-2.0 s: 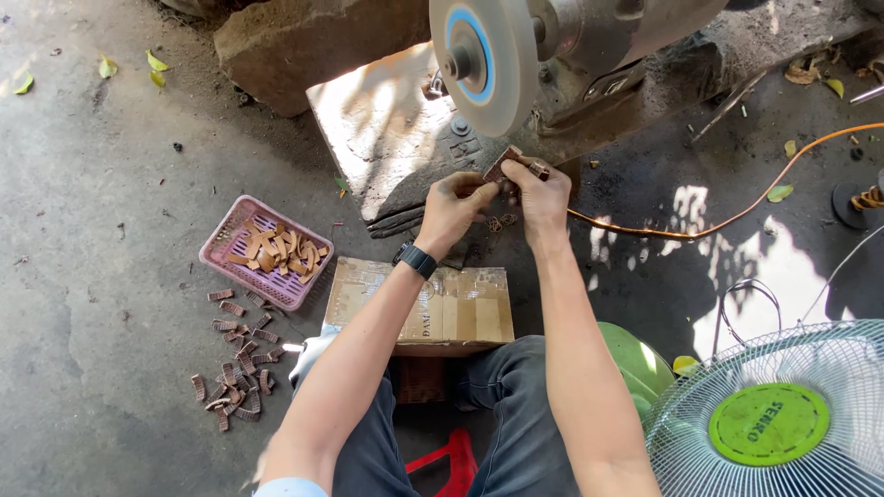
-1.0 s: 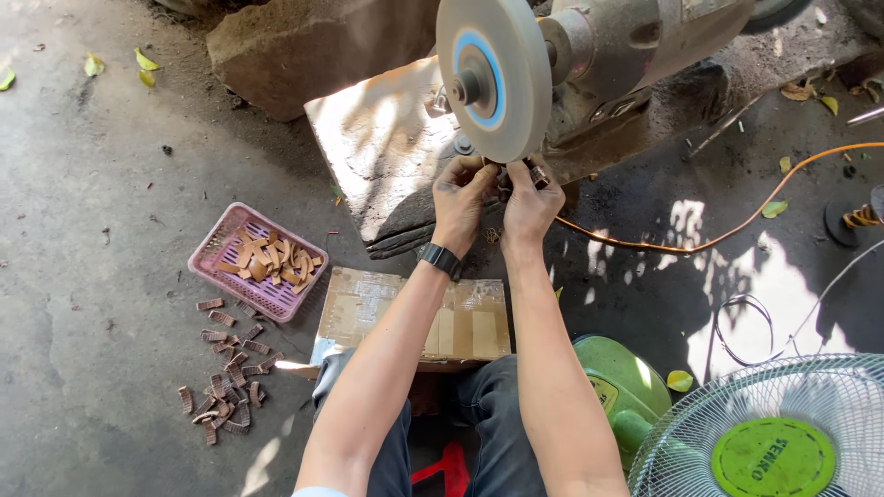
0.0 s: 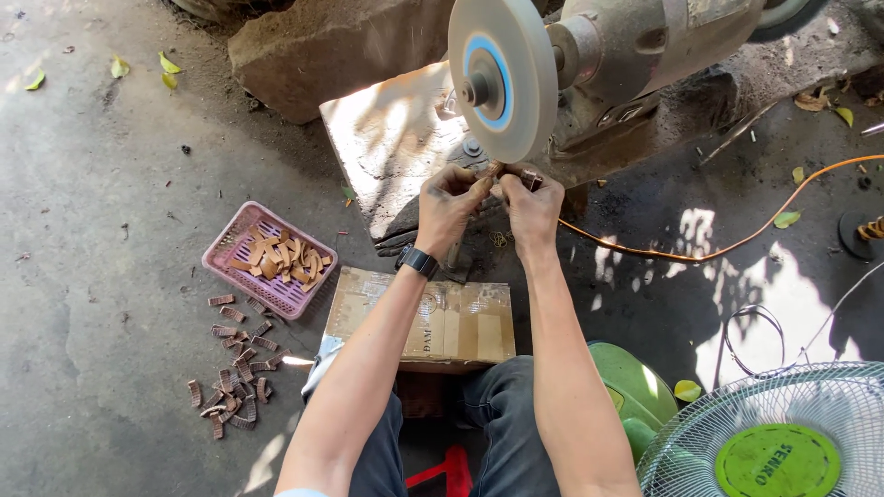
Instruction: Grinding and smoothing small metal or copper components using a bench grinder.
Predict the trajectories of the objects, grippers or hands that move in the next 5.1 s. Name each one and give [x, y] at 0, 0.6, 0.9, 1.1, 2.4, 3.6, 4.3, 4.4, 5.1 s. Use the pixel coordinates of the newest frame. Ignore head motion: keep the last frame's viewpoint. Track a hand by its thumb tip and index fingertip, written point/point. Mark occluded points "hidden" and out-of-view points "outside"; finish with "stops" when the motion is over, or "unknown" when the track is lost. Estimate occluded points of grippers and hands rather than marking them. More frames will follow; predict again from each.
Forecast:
small curved ridged brown pieces: [497, 170] [494, 170] [497, 171] [507, 167] [484, 169] [491, 171] [399, 246] [333, 277] [263, 389]
left hand: [488, 181]/[480, 183] [481, 184]/[475, 186] [488, 181]/[481, 187] [497, 197]/[487, 190] [479, 180]/[472, 168] [487, 178]/[483, 178] [317, 211]/[377, 207] [302, 252]/[351, 234] [258, 369]/[287, 351]
right hand: [506, 176]/[500, 165] [500, 179]/[496, 173] [502, 173]/[500, 167] [500, 169]/[502, 166] [498, 168]/[498, 162] [506, 174]/[502, 160] [375, 231]/[382, 240] [319, 282]/[332, 277] [279, 396]/[278, 366]

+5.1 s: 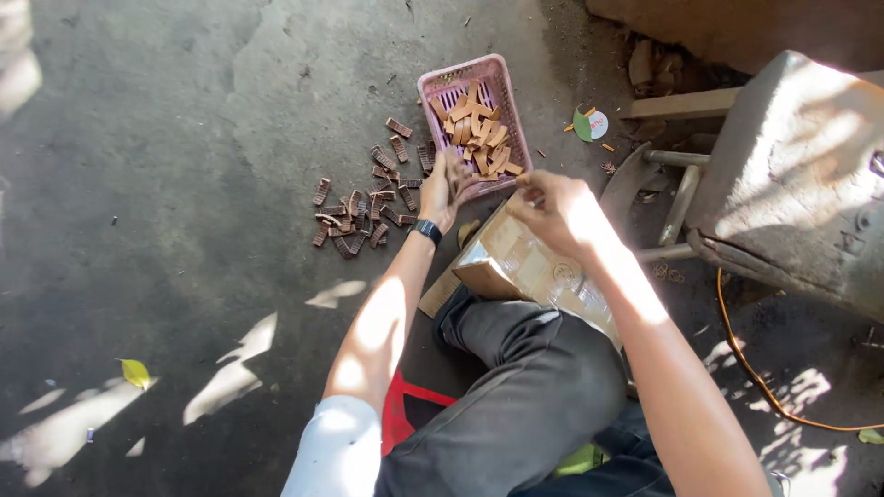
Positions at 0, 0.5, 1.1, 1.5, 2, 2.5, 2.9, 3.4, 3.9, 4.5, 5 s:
small curved ridged brown pieces: [454, 177] [528, 77] [528, 77] [528, 77] [528, 77] [528, 77] [528, 77] [528, 77] [528, 77] hidden hidden
handful of dark ridged curved pieces: hidden [443, 134] [430, 147] [436, 125] [384, 136] [395, 162] [396, 159] [392, 191] [415, 198] [421, 136] [593, 165]
left hand: [440, 150]/[464, 158] [430, 157]/[426, 152] [450, 179]/[451, 165] [463, 138]/[460, 102] [398, 128]/[396, 124] [405, 166]/[401, 149] [401, 162]/[401, 152] [405, 191]/[401, 187] [429, 203]/[416, 195] [437, 146]/[432, 137] [603, 190]/[606, 175]
right hand: [512, 209]/[521, 183] [537, 152]/[542, 124] [539, 160]/[542, 147] [538, 159]/[541, 147] [544, 159]/[546, 153] [547, 167]/[550, 161] [550, 167]/[552, 159] [557, 155]/[560, 149] [565, 155]/[567, 147] [577, 125]/[582, 106] [628, 172]/[632, 133]

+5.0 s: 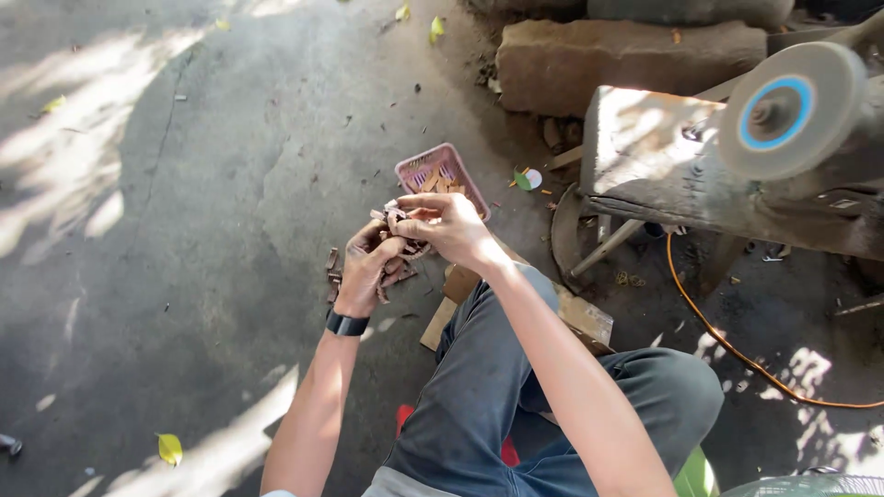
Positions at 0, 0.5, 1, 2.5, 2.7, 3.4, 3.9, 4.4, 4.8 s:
handful of dark ridged curved pieces: [396, 229] [541, 220] [579, 236] [548, 246] [547, 240] [530, 214] [554, 233] [555, 252] [566, 241]
left hand: [399, 241]/[399, 231] [533, 228]/[528, 223] [564, 241]/[559, 239] [527, 208]/[558, 223] [540, 209]/[552, 219] [523, 198]/[536, 191] [531, 212]/[554, 204] [542, 220]/[565, 226] [527, 200]/[580, 217]
right hand: [397, 225]/[399, 202] [556, 229]/[570, 191] [584, 231]/[585, 223] [550, 226]/[559, 230] [569, 223]/[573, 225] [550, 274]/[552, 269] [589, 252]/[627, 207] [572, 256]/[581, 229] [553, 269]/[560, 230]

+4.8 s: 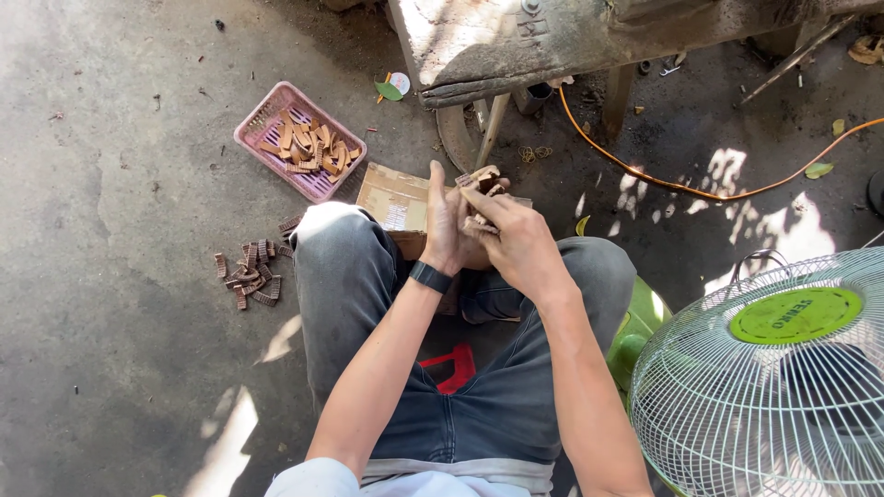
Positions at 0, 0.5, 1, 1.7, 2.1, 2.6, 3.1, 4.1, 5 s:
handful of dark ridged curved pieces: [481, 196] [476, 199] [471, 183] [486, 116] [502, 96] [507, 94] [522, 97] [506, 95] [493, 106]
single dark ridged curved piece: hidden hidden [525, 162] [536, 110] [538, 86] [534, 78] [554, 88] [537, 85] [525, 92]
left hand: [434, 165]/[492, 168] [446, 166]/[492, 170] [485, 179]/[489, 162] [515, 119]/[507, 110] [519, 87]/[514, 83] [523, 83]/[524, 82] [542, 88]/[538, 82] [528, 86]/[526, 81] [515, 98]/[511, 94]
right hand: [472, 229]/[465, 187] [485, 192]/[493, 183] [545, 170]/[540, 153] [549, 115]/[542, 105] [542, 94]/[541, 91] [551, 76]/[548, 80] [570, 74]/[565, 72] [546, 89]/[537, 76] [531, 102]/[525, 85]

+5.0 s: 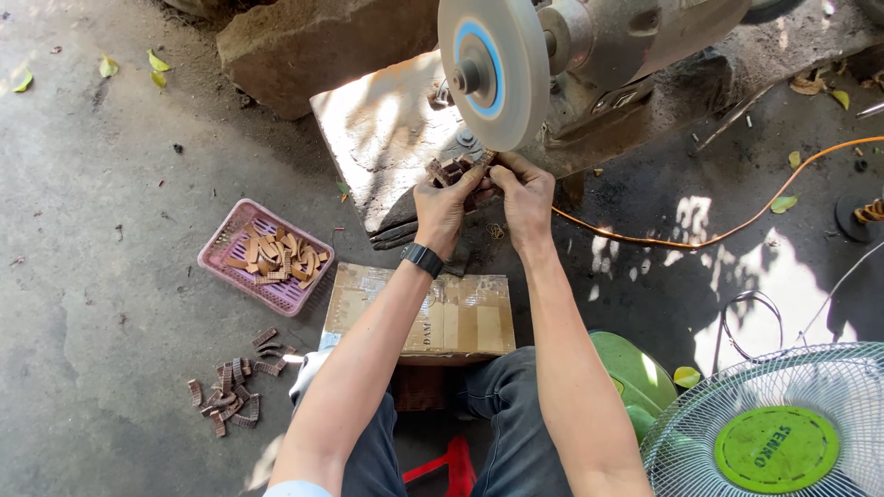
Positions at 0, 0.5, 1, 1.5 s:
handful of dark ridged curved pieces: [456, 174] [450, 176] [461, 174] [471, 162]
left hand: [477, 166]/[474, 160] [476, 178]/[470, 168] [479, 164]/[478, 162] [490, 153]/[491, 150]
right hand: [495, 167]/[487, 150] [495, 172]/[484, 164] [506, 165]/[505, 157] [523, 151]/[525, 142]

